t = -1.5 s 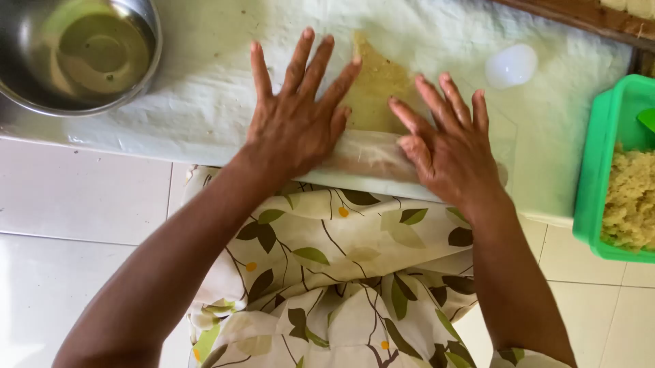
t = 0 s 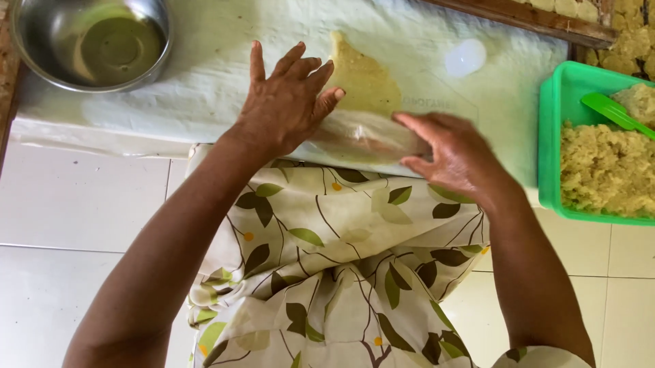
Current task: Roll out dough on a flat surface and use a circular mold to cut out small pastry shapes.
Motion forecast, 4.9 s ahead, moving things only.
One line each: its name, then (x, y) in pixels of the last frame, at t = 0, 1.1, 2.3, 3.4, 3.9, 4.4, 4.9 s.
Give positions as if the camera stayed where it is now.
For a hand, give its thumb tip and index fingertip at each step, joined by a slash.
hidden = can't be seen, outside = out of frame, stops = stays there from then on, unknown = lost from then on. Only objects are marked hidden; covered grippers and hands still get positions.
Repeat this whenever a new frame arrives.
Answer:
plastic-wrapped wooden rolling pin: (366, 137) (359, 131) (363, 156) (365, 142) (363, 115) (370, 78) (366, 88)
right hand: (407, 157)/(393, 115) (397, 89)/(396, 69) (384, 160)/(392, 125) (377, 127)/(381, 94) (379, 142)/(378, 96) (389, 64)/(382, 48) (380, 97)/(392, 60)

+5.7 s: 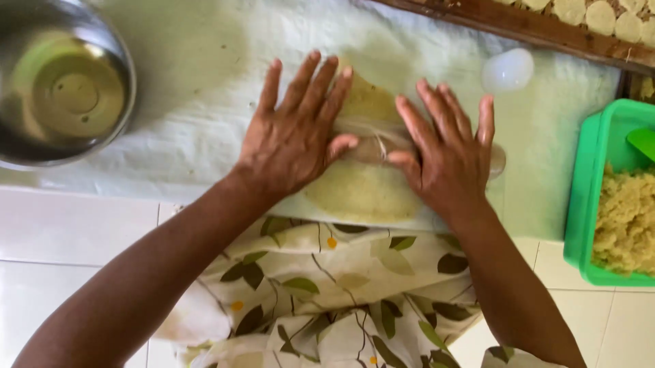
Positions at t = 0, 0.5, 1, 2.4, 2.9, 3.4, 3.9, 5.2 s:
plastic-wrapped wooden rolling pin: (381, 146) (403, 97) (390, 130) (362, 205) (381, 96) (380, 134) (375, 181) (361, 210)
left hand: (359, 144)/(346, 74) (375, 41)/outside (359, 97)/(343, 38) (340, 217)/(328, 152) (358, 20)/outside (351, 90)/(348, 27) (340, 153)/(321, 100) (328, 218)/(320, 158)
right hand: (394, 157)/(406, 99) (422, 69)/(421, 19) (407, 108)/(412, 69) (373, 222)/(398, 164) (406, 34)/outside (399, 93)/(400, 52) (384, 164)/(400, 118) (368, 248)/(387, 183)

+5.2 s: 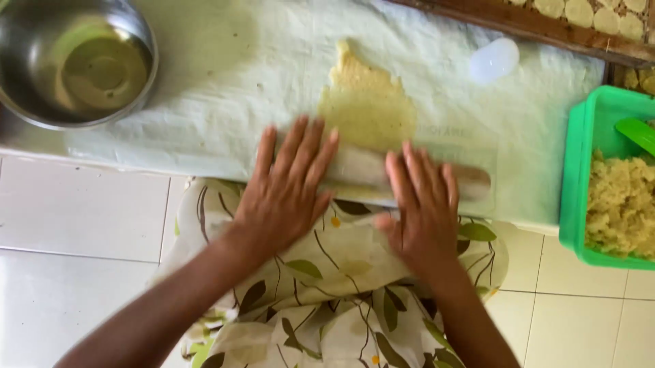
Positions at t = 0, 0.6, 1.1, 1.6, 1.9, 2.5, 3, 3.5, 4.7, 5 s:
plastic-wrapped wooden rolling pin: (372, 170) (383, 53) (375, 119) (375, 172) (375, 177) (550, 181) (534, 177) (515, 173) stops
small white plastic cup mold: (493, 59) (493, 59) (493, 59) (493, 59) (493, 59) (493, 59) (511, 59) (435, 101) (345, 130) (345, 129)
left hand: (337, 184)/(329, 125) outside (354, 107)/(335, 52) (320, 170)/(341, 125) (323, 167)/(338, 133) (339, 115)/(317, 126) (403, 192)/(427, 185) (440, 324)/(459, 300) (446, 298)/(456, 275) (447, 296)/(467, 272)
right hand: (378, 210)/(395, 149) (400, 16)/outside (394, 113)/(404, 67) (397, 181)/(405, 136) (390, 175)/(382, 127) (534, 189)/(586, 158) (509, 83)/(535, 34) (417, 119)/(420, 70) (338, 150)/(316, 115) (339, 148)/(317, 111)

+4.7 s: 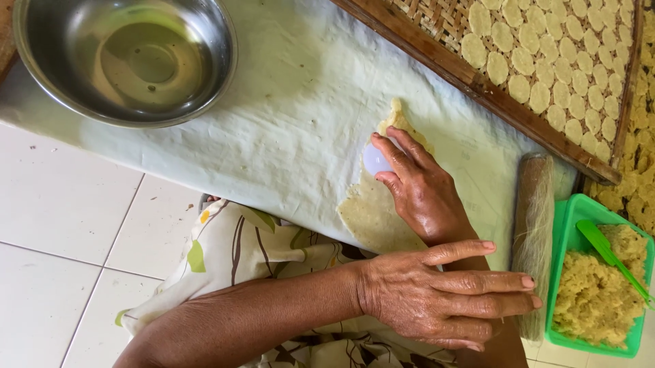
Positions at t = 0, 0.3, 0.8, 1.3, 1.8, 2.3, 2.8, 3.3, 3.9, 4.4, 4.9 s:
small white plastic cup mold: (378, 158) (377, 157) (376, 159) (376, 159) (379, 160) (412, 151) (416, 162) (413, 161) (414, 162) (411, 160) (454, 148)
left hand: (485, 339)/(491, 318) (486, 337)/(505, 317) (487, 335)/(510, 314) (488, 338)/(517, 317) (489, 337)/(489, 321) (488, 338)/(485, 322) (486, 331)/(478, 314) (487, 329)/(477, 314) (490, 335)/(481, 321) (485, 336)/(477, 319) (477, 340)/(482, 330)
right hand: (381, 178)/(377, 141) (381, 176)/(377, 137) (381, 177)/(377, 136) (378, 175)/(375, 136) (387, 179)/(374, 140) (408, 171)/(412, 126) (417, 182)/(415, 144) (411, 180)/(411, 143) (412, 180)/(412, 143) (412, 180)/(412, 141) (448, 168)/(462, 126)

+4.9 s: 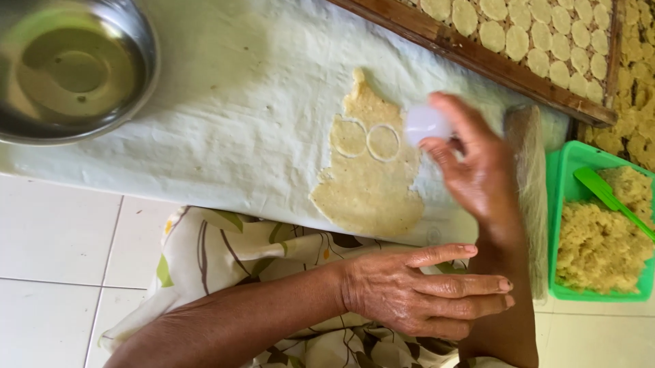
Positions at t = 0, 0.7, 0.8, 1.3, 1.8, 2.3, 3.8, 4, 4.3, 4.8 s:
small white plastic cup mold: (427, 124) (395, 141) (392, 142) (352, 176) (349, 177) (348, 179) (398, 176) (366, 177) (345, 172) (345, 172)
left hand: (460, 322)/(465, 311) (451, 308)/(498, 302) (458, 311)/(501, 303) (462, 335)/(516, 334) (469, 343)/(506, 340) (477, 355)/(504, 347) (462, 338)/(473, 334) (456, 353)/(498, 350) (458, 346)/(502, 351) (465, 323)/(507, 332)
right hand: (421, 146)/(430, 100) (396, 165)/(393, 124) (394, 168)/(390, 126) (357, 205)/(345, 162) (353, 202)/(343, 163) (355, 202)/(342, 162) (393, 199)/(398, 155) (366, 202)/(363, 158) (348, 197)/(341, 153) (346, 194)/(341, 151)

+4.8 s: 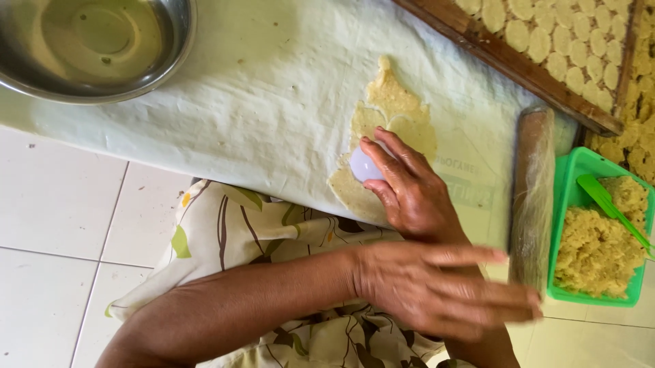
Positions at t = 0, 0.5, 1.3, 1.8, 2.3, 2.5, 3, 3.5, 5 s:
small white plastic cup mold: (367, 164) (448, 170) (409, 158) (406, 155) (407, 156) (408, 156) (410, 155) (488, 149) (395, 191)
left hand: (475, 312)/(518, 319) (390, 248)/(400, 234) (402, 264)/(400, 261) (402, 269)/(399, 264) (402, 272)/(400, 266) (402, 271)/(400, 266) (402, 275)/(399, 268) (402, 275)/(399, 271) (396, 273)/(398, 272)
right hand: (366, 185)/(365, 143) (442, 182)/(456, 144) (404, 174)/(406, 134) (401, 176)/(403, 134) (401, 176)/(403, 135) (400, 175)/(403, 134) (399, 171)/(404, 130) (481, 167)/(510, 125) (389, 209)/(390, 167)

